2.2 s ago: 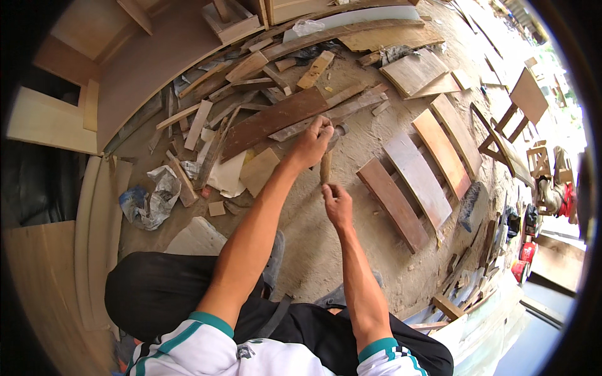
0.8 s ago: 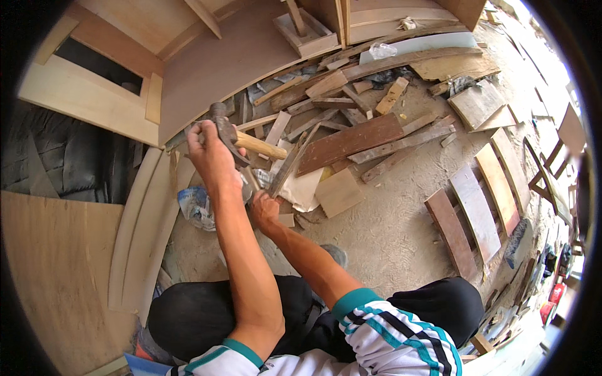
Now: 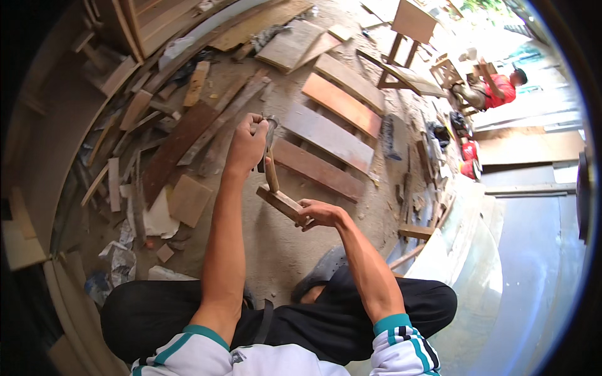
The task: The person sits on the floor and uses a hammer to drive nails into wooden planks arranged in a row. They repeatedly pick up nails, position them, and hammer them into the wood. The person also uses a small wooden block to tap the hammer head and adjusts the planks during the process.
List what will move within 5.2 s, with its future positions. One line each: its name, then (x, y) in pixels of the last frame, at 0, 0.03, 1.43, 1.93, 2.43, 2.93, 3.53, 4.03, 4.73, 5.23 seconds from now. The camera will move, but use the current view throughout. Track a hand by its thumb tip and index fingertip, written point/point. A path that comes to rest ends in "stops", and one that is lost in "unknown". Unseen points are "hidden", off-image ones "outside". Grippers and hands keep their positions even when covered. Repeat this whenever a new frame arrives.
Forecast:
claw hammer with wooden handle: (269, 158) (273, 160) (258, 158) (261, 155) (256, 150) (264, 147) (263, 144) (257, 146) (264, 139) (265, 140)
short thick wooden block: (283, 205) (290, 208) (323, 136) (306, 136) (310, 128) (310, 125) (307, 125) (290, 132) (311, 129) (307, 126)
left hand: (263, 120)/(264, 123) (270, 123)/(270, 126) (258, 140)/(260, 140) (254, 138)/(256, 139) (251, 132)/(254, 133) (261, 133)/(263, 134) (261, 132)/(264, 127) (269, 142)/(268, 131) (264, 138)/(270, 126) (272, 144)/(270, 128)
right hand: (295, 215)/(292, 215) (304, 217)/(301, 217) (297, 151)/(297, 144) (278, 148)/(274, 136) (283, 140)/(276, 124) (281, 139)/(282, 126) (304, 111)/(282, 125) (284, 118)/(272, 122) (295, 125)/(283, 129) (297, 122)/(285, 127)

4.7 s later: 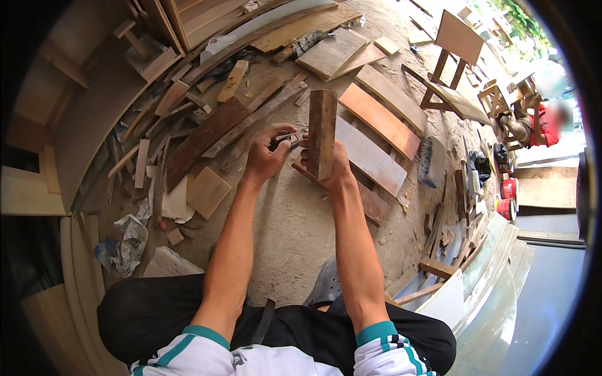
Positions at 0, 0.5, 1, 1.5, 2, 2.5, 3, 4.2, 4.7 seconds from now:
claw hammer with wooden handle: (285, 143) (285, 144) (282, 144) (282, 143) (278, 143) (266, 146) (280, 154) (277, 155) (272, 157)
short thick wooden block: (322, 134) (318, 132) (313, 131) (305, 130) (321, 146) (307, 204) stops
left hand: (285, 141)/(293, 130) (292, 149)/(293, 132) (292, 146)/(293, 133) (298, 142)/(293, 137) (279, 129)/(278, 127) (260, 130)/(261, 127) (287, 141)/(290, 137) (268, 139)/(275, 139) (261, 139)/(268, 140)
right hand: (319, 132)/(306, 134) (321, 129)/(308, 133) (317, 130)/(304, 132) (318, 128)/(303, 132) (335, 135)/(317, 148) (310, 166)/(315, 169) (292, 137)/(293, 130) (286, 141)/(290, 138) (277, 144)/(282, 144)

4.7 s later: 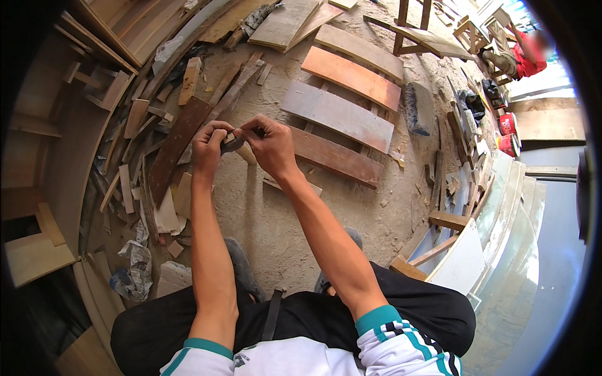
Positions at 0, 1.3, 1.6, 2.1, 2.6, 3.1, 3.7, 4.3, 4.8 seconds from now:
left hand: (223, 131)/(231, 130) (246, 134)/(243, 120) (252, 134)/(248, 120) (250, 133)/(244, 121) (244, 134)/(238, 123) (244, 134)/(237, 123) (247, 134)/(241, 123) (247, 125)/(247, 120) (249, 131)/(247, 121)
right hand: (239, 132)/(244, 130) (244, 125)/(243, 119) (256, 120)/(256, 117) (255, 119)/(256, 117) (248, 123)/(248, 122) (245, 122)/(249, 121) (250, 120)/(254, 120) (253, 121)/(254, 118) (257, 121)/(256, 117)

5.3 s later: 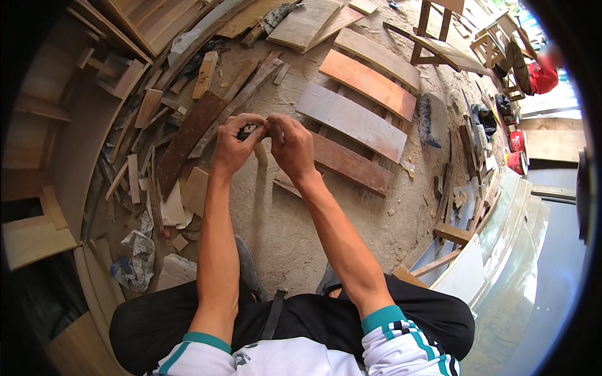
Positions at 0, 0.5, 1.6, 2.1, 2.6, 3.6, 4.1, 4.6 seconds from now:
claw hammer with wooden handle: (256, 139) (252, 137) (255, 134) (254, 133) (253, 137) (260, 131) (264, 128) (250, 136)
short thick wooden block: (293, 186) (293, 186) (307, 99) (276, 113) (267, 120) (306, 95) (298, 114) (313, 101)
left hand: (263, 127)/(264, 121) (253, 120)/(255, 116) (256, 117)/(257, 112) (258, 116)/(258, 111) (255, 118)/(257, 113) (263, 115)/(263, 110) (251, 110)/(257, 110) (229, 112)/(235, 124)
right hand: (270, 123)/(271, 118) (284, 160)/(299, 154) (292, 115)/(321, 100) (270, 127)/(305, 107) (262, 136)/(300, 112) (283, 108)/(320, 99) (286, 126)/(311, 117) (289, 122)/(324, 103)

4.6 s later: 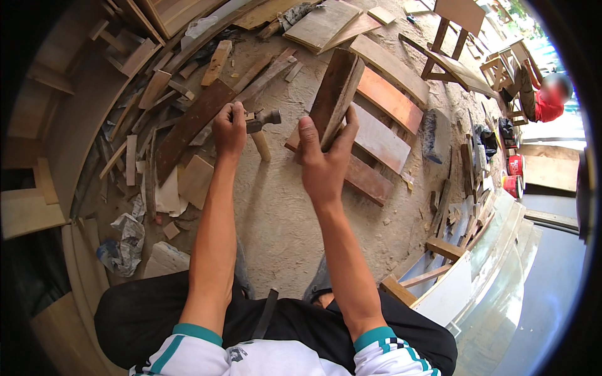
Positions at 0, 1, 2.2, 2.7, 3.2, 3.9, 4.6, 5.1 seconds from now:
claw hammer with wooden handle: (257, 130) (257, 130) (272, 127) (268, 126) (275, 143) (278, 143) (291, 132) (285, 124)
short thick wooden block: (335, 101) (340, 89) (314, 106) (327, 120) (325, 132) (320, 128) (345, 129) (308, 129)
left hand: (239, 102)/(243, 116) (236, 104)/(242, 118) (254, 100)/(258, 111) (265, 106)/(258, 113) (291, 143)/(271, 134) (292, 143)/(282, 132) (277, 111)/(276, 123) (269, 105)/(270, 117)
right hand: (303, 119)/(338, 105) (311, 102)/(361, 93) (292, 126)/(334, 99) (307, 136)/(342, 123) (306, 143)/(324, 135) (300, 140)/(315, 129) (325, 137)/(343, 132) (310, 139)/(349, 113)

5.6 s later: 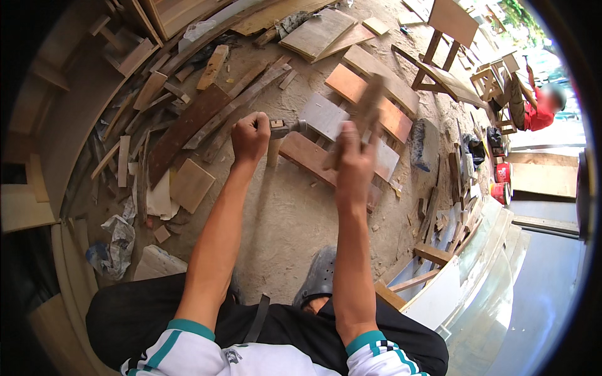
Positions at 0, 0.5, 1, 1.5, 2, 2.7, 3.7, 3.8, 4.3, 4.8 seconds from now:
claw hammer with wooden handle: (277, 134) (271, 135) (267, 136) (273, 145) (276, 147) (281, 145) (280, 137) (277, 137) (267, 133) (273, 133)
short thick wooden block: (359, 118) (350, 125) (298, 190) (289, 196) (289, 196) (289, 196) (289, 196) (289, 196) (293, 191) (311, 133)
left hand: (263, 112)/(265, 122) (253, 112)/(254, 125) (253, 111)/(250, 129) (260, 124)/(256, 138) (266, 125)/(262, 138) (275, 122)/(267, 135) (268, 115)/(263, 129) (266, 115)/(261, 130) (253, 111)/(251, 127) (260, 112)/(259, 126)
right hand: (317, 131)/(348, 114) (338, 131)/(362, 122) (292, 205)/(312, 185) (293, 157)/(298, 146) (296, 147)/(295, 139) (297, 147)/(298, 142) (297, 143)/(309, 131) (296, 151)/(310, 148) (285, 196)/(301, 186) (309, 159)/(322, 134)

